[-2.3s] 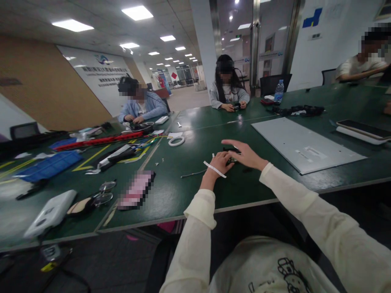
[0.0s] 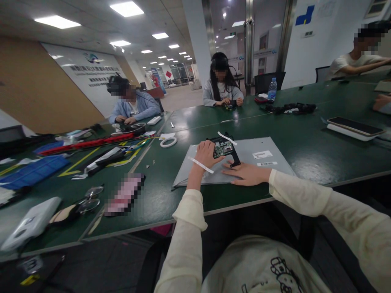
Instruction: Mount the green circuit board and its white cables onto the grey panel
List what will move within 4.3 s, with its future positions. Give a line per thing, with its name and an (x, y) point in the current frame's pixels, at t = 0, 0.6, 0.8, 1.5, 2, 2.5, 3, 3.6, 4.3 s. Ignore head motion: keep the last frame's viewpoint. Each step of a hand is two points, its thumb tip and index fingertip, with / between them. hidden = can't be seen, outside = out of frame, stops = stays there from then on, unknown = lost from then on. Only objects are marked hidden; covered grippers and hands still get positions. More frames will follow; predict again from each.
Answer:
grey metal panel: (235, 162) (229, 164) stops
green circuit board in black bracket with cables: (223, 149) (226, 155) stops
white tape strip: (201, 165) (205, 167) (206, 167) (206, 165) (207, 165) (217, 156) stops
left hand: (224, 157)/(216, 148) (226, 163)/(219, 155) (228, 163)/(220, 156) (227, 162)/(221, 155) (227, 163)/(221, 156) (225, 146)/(228, 144) (227, 151)/(230, 148) stops
right hand: (232, 183)/(222, 171) (249, 154)/(247, 148) (251, 156)/(249, 150) (249, 157)/(246, 149) (249, 157)/(246, 149) (240, 150)/(234, 146) (239, 154)/(234, 152) (243, 151)/(233, 145) (241, 155)/(236, 155)

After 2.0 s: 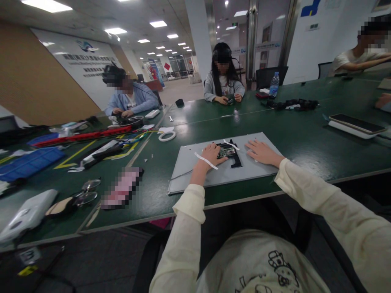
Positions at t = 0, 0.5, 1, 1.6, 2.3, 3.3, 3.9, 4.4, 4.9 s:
white tape strip: (206, 160) (216, 151) (216, 152) (217, 152) (217, 152) (198, 156) (181, 167) (180, 172) (178, 173)
left hand: (226, 159)/(221, 151) (225, 142)/(228, 140) (226, 147)/(229, 143) (226, 147)/(229, 144) (226, 148)/(230, 145) (211, 147)/(209, 139) (196, 166)/(197, 160) (199, 164)/(198, 159) (198, 164)/(200, 158)
right hand: (248, 153)/(246, 145) (240, 146)/(233, 142) (238, 150)/(233, 148) (243, 147)/(232, 140) (241, 150)/(236, 151) (243, 149)/(238, 152) (206, 165)/(203, 161) (206, 162)/(206, 163) (208, 160)/(202, 158)

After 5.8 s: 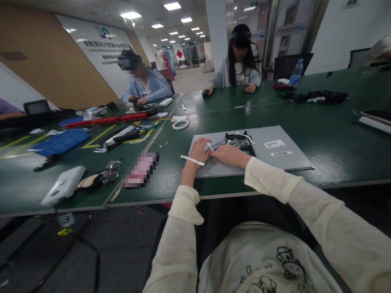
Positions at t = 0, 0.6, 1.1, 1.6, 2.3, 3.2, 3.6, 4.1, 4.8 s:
white tape strip: (192, 160) (194, 161) (201, 160) (220, 144) (252, 143) (252, 148) (250, 148) stops
left hand: (209, 150)/(212, 144) (210, 151)/(212, 138) (220, 151)/(214, 137) (228, 130)/(228, 119) (247, 139)/(245, 145) (245, 148)/(243, 150) (240, 150)/(237, 151) (232, 150)/(232, 151) (234, 148)/(233, 151)
right hand: (216, 157)/(215, 156) (214, 163)/(213, 160) (221, 171)/(217, 166) (232, 142)/(231, 154) (259, 140)/(262, 148) (257, 148)/(262, 153) (263, 147)/(267, 152) (252, 159)/(248, 142) (258, 156)/(253, 150)

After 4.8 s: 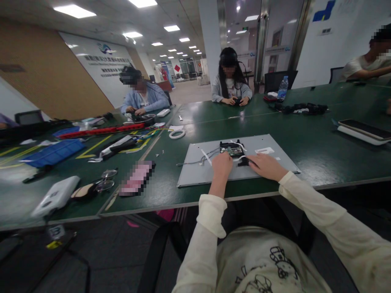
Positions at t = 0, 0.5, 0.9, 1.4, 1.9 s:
grey metal panel: (236, 160) (237, 160) (242, 152) (275, 140) (301, 140)
right hand: (250, 163)/(246, 158) (249, 178)/(242, 157) (245, 167)/(242, 153) (258, 145)/(265, 138) (271, 139)/(282, 137)

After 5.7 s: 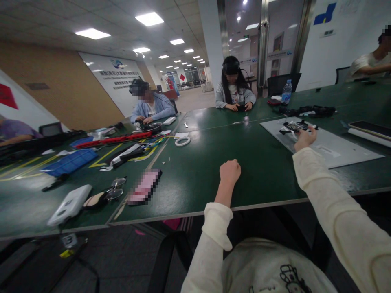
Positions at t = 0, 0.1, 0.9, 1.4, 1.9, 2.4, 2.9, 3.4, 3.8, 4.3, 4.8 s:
green circuit board in black bracket with cables: (298, 127) (298, 127) (299, 123) (300, 111) (249, 138) (241, 151) stops
white tape strip: hidden hidden hidden hidden (252, 146) (250, 157) (252, 159) (252, 159) (252, 159) (252, 159) hidden
white tape strip: (285, 132) (285, 132) (287, 104) (288, 83) (237, 136) (236, 135) (235, 134) (236, 134) (248, 127) (242, 125) (224, 153)
left hand: (239, 164)/(238, 169) (239, 164)/(238, 169) (240, 164)/(238, 169) (240, 163)/(239, 167) (240, 161)/(239, 165) (239, 158)/(237, 160) (233, 138)/(232, 139) (233, 139)/(233, 138) (242, 135)/(242, 137) (234, 139)/(235, 142) (234, 147)/(234, 146)
right hand: (300, 132)/(309, 126) (299, 132)/(308, 126) (304, 130)/(313, 126) (301, 122)/(307, 115) (258, 139)/(256, 133) (248, 149)/(244, 143) (253, 143)/(254, 134) (255, 141)/(255, 135) (249, 131)/(246, 133) (243, 131)/(240, 131) (226, 158)/(219, 155)

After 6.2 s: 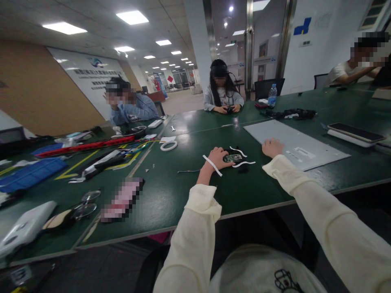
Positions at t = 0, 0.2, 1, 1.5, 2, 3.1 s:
grey metal panel: (292, 143) (286, 144) (252, 153) (224, 169) (220, 170) (225, 167)
green circuit board in black bracket with cables: (233, 158) (229, 153) (219, 143) (220, 145) (223, 148) (229, 156)
white tape strip: (244, 164) (241, 158) (231, 147) (232, 146) (236, 152) (239, 161)
white tape strip: (212, 165) (209, 164) (199, 160) (200, 160) (202, 162) (210, 165)
left hand: (234, 164)/(229, 156) (231, 160)/(225, 152) (221, 151)/(214, 143) (221, 150)/(215, 144) (224, 154)/(218, 147) (225, 152)/(223, 153)
right hand: (264, 143)/(268, 141) (260, 145)/(263, 142) (233, 166)/(234, 157) (233, 186)/(221, 176) (246, 159)/(242, 152) (249, 152)/(246, 150)

